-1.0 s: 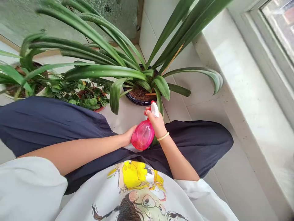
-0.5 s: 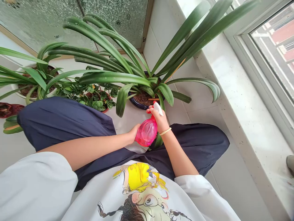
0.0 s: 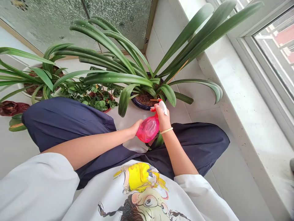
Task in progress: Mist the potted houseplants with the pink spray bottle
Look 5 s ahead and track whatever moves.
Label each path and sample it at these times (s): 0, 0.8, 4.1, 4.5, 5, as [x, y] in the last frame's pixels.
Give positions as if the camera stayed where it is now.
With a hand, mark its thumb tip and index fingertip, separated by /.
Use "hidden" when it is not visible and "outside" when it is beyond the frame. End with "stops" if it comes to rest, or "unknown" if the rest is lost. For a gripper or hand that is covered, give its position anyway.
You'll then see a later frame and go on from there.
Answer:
pink spray bottle: [150, 126] [150, 126] [131, 127] [131, 127] [146, 123]
left hand: [145, 122]/[149, 125] [145, 121]/[146, 124] [129, 122]/[128, 127] [127, 119]/[126, 127] [136, 111]/[137, 119]
right hand: [155, 104]/[155, 105] [154, 104]/[153, 104] [117, 111]/[121, 111] [120, 110]/[121, 106] [150, 102]/[146, 104]

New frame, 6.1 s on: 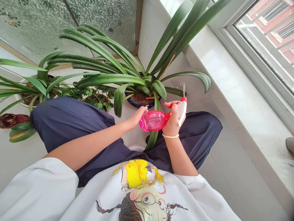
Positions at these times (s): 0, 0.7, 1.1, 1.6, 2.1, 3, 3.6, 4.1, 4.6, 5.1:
pink spray bottle: [158, 120] [171, 120] [177, 118] [189, 119] [217, 133] [180, 152] [175, 149] [178, 142] [186, 136] [181, 129]
left hand: [148, 107]/[147, 114] [156, 113]/[159, 113] [158, 117]/[161, 112] [161, 118]/[164, 118] [202, 80]/[201, 83] [170, 122]/[167, 121] [171, 122]/[165, 123] [169, 123]/[165, 124] [166, 119]/[163, 121] [152, 99]/[151, 100]
right hand: [175, 105]/[170, 100] [194, 105]/[188, 102] [199, 102]/[195, 101] [208, 101]/[206, 100] [243, 120]/[238, 116] [184, 128]/[180, 130] [178, 124]/[175, 130] [181, 118]/[179, 124] [191, 112]/[190, 116] [182, 108]/[183, 112]

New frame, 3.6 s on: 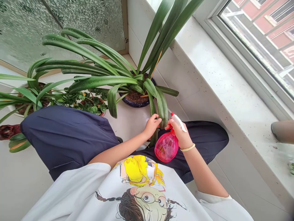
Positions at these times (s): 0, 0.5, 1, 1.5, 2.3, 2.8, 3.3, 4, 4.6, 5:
pink spray bottle: [169, 144] [170, 137] [179, 130] [174, 124] [166, 121] [172, 122] [173, 121] [200, 95] [176, 84] [178, 87]
left hand: [164, 118]/[160, 119] [163, 119]/[159, 120] [159, 116]/[157, 117] [143, 98]/[143, 99] [144, 90]/[142, 91] [143, 89]/[142, 91] [146, 91]/[144, 92] [149, 99]/[151, 100] [160, 101]/[164, 99] [161, 103]/[167, 98]
right hand: [170, 120]/[168, 125] [172, 114]/[171, 119] [182, 107]/[182, 110] [173, 103]/[174, 107] [161, 102]/[164, 106] [175, 101]/[176, 107] [177, 101]/[176, 106] [217, 57]/[211, 60] [191, 44]/[186, 53] [193, 45]/[186, 56]

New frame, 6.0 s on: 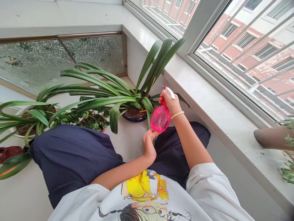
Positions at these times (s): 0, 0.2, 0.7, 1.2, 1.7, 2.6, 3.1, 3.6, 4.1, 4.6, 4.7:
pink spray bottle: [162, 115] [165, 109] [167, 108] [165, 115] [166, 109] [164, 111] [162, 119] [144, 132] [137, 144] [136, 149] [136, 149]
left hand: [152, 132]/[157, 127] [152, 128]/[158, 120] [157, 126]/[163, 118] [162, 135]/[165, 125] [157, 129]/[161, 119] [159, 133]/[163, 121] [160, 139]/[165, 132] [136, 134]/[139, 130] [131, 142]/[138, 144] [127, 148]/[140, 152] [127, 148]/[140, 153]
right hand: [161, 88]/[161, 93] [168, 79]/[166, 81] [168, 78]/[166, 82] [161, 87]/[161, 92] [167, 79]/[165, 83] [162, 83]/[162, 89] [153, 95]/[156, 99] [139, 114]/[140, 117] [129, 128]/[132, 130] [125, 132]/[128, 135] [124, 132]/[127, 135]

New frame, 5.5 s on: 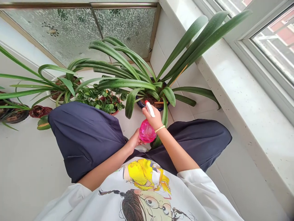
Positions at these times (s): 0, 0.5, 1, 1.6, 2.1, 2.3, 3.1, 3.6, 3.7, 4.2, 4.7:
pink spray bottle: [148, 128] [147, 127] [145, 125] [145, 123] [149, 120] [149, 119] [154, 123] [157, 124] [158, 125] [158, 137] [165, 148]
left hand: [139, 126]/[147, 132] [138, 125]/[144, 129] [137, 123]/[144, 129] [136, 123]/[142, 126] [131, 105]/[129, 104] [133, 107]/[132, 112] [144, 126]/[142, 121] [146, 126]/[144, 120] [146, 125]/[144, 119] [142, 111]/[147, 110] [148, 107]/[157, 106]
right hand: [143, 108]/[145, 112] [139, 112]/[142, 108] [140, 110]/[141, 110] [141, 107]/[141, 107] [150, 106]/[149, 104] [151, 106]/[149, 103] unknown

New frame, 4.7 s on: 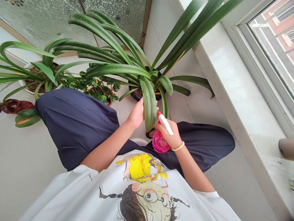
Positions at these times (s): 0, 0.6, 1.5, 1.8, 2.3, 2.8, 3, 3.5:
pink spray bottle: [162, 138] [163, 142] [183, 137] [180, 136] [150, 120] [141, 111] [141, 112] [137, 105]
left hand: [144, 97]/[153, 96] [153, 103]/[151, 95] [149, 118]/[153, 115] [153, 125]/[155, 125] [139, 116]/[145, 115] [136, 113]/[141, 113] [137, 112]/[140, 112] [111, 107]/[113, 104]
right hand: [158, 125]/[158, 128] [161, 129]/[159, 131] [190, 125]/[189, 121] [188, 125]/[186, 118] [153, 105]/[151, 101] unknown

